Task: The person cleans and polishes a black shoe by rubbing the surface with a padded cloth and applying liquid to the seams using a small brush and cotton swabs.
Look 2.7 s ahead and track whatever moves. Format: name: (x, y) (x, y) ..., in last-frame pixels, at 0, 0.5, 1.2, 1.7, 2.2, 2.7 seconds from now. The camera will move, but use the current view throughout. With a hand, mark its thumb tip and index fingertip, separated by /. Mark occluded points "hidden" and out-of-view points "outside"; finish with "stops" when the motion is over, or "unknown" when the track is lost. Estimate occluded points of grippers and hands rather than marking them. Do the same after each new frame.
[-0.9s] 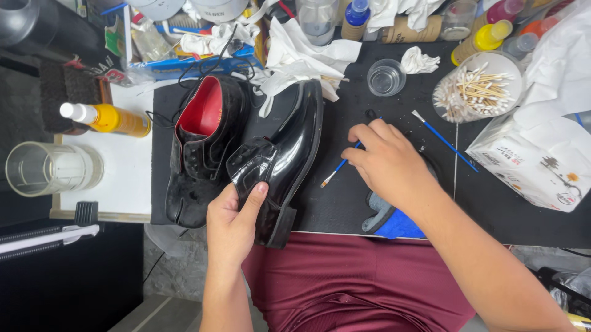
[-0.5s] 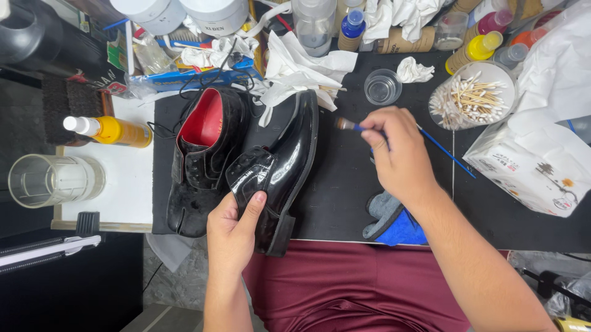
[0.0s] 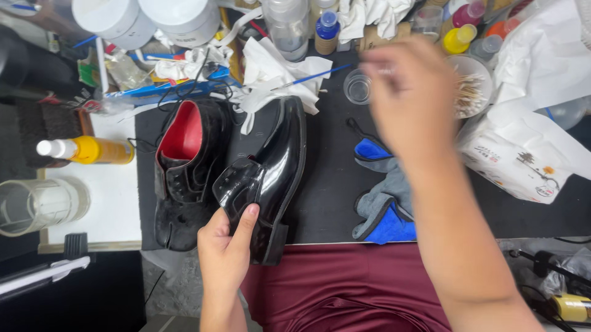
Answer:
glossy black leather shoe: (270, 177) (301, 180) (298, 180) (297, 179) (292, 174) (293, 170)
wooden cotton swab: hidden hidden hidden (470, 65) (377, 82) (375, 96)
left hand: (254, 206)/(254, 197) (278, 208)/(278, 206) (276, 205)/(274, 197) (274, 203)/(272, 194) (271, 200)/(268, 199) (271, 194)/(268, 183)
right hand: (371, 70)/(376, 63) (433, 96)/(451, 95) (451, 92)/(463, 93) (460, 68)/(469, 70) (379, 82)/(383, 72) (379, 99)/(386, 95)

